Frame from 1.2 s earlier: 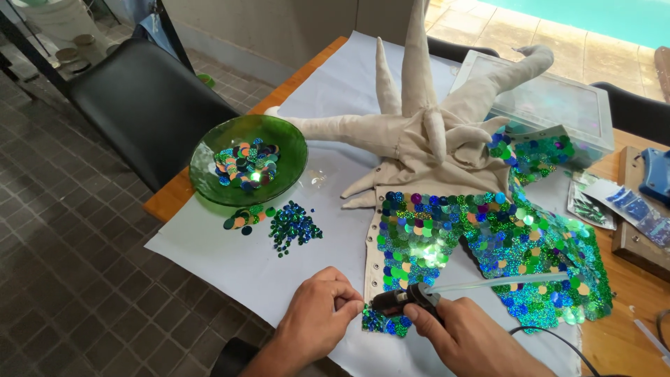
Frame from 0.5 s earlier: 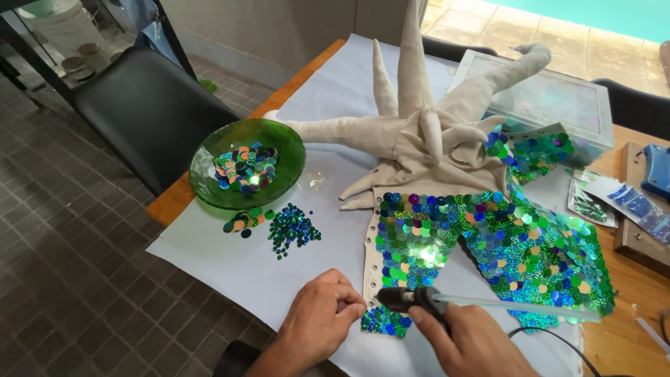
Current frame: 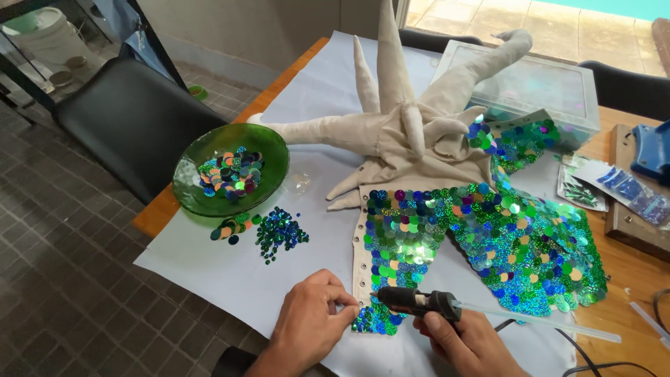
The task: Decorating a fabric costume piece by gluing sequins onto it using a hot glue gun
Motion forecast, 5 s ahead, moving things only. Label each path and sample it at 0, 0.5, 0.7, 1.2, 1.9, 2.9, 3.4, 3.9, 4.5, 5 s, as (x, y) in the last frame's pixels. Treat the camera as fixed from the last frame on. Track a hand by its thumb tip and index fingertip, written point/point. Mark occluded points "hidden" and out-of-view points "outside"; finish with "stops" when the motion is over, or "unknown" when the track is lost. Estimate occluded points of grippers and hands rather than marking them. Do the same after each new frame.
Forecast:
black hot glue gun with glue stick: (421, 304) (425, 302) (425, 301) (424, 301) (425, 302) (431, 314) (430, 313) (439, 298) (441, 301) (416, 310)
small shiny sequin: hidden hidden hidden hidden hidden hidden hidden hidden (300, 238) (334, 280)
right hand: (429, 315)/(415, 333) (434, 309)/(414, 332) (433, 309)/(416, 332) (433, 309)/(415, 333) (432, 308)/(414, 329) (439, 327)/(433, 334) (433, 324)/(421, 313) (427, 309)/(441, 308) (431, 312)/(438, 311) (420, 325)/(422, 325)

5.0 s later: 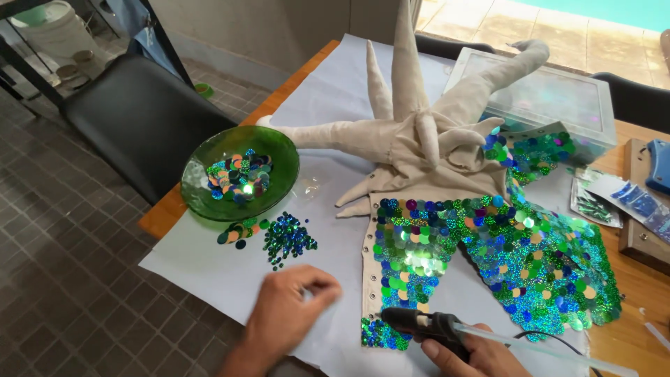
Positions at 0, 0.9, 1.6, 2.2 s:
black hot glue gun with glue stick: (423, 325) (408, 323) (409, 320) (424, 324)
small shiny sequin: (340, 292) (369, 321) (370, 321) (377, 325)
left hand: (338, 291)/(339, 288) (361, 322)/(363, 322) (363, 322)/(365, 324) (372, 327)/(373, 323)
right hand: (428, 341)/(428, 340) (404, 337)/(440, 356) (404, 334)/(438, 356) (421, 335)/(437, 366)

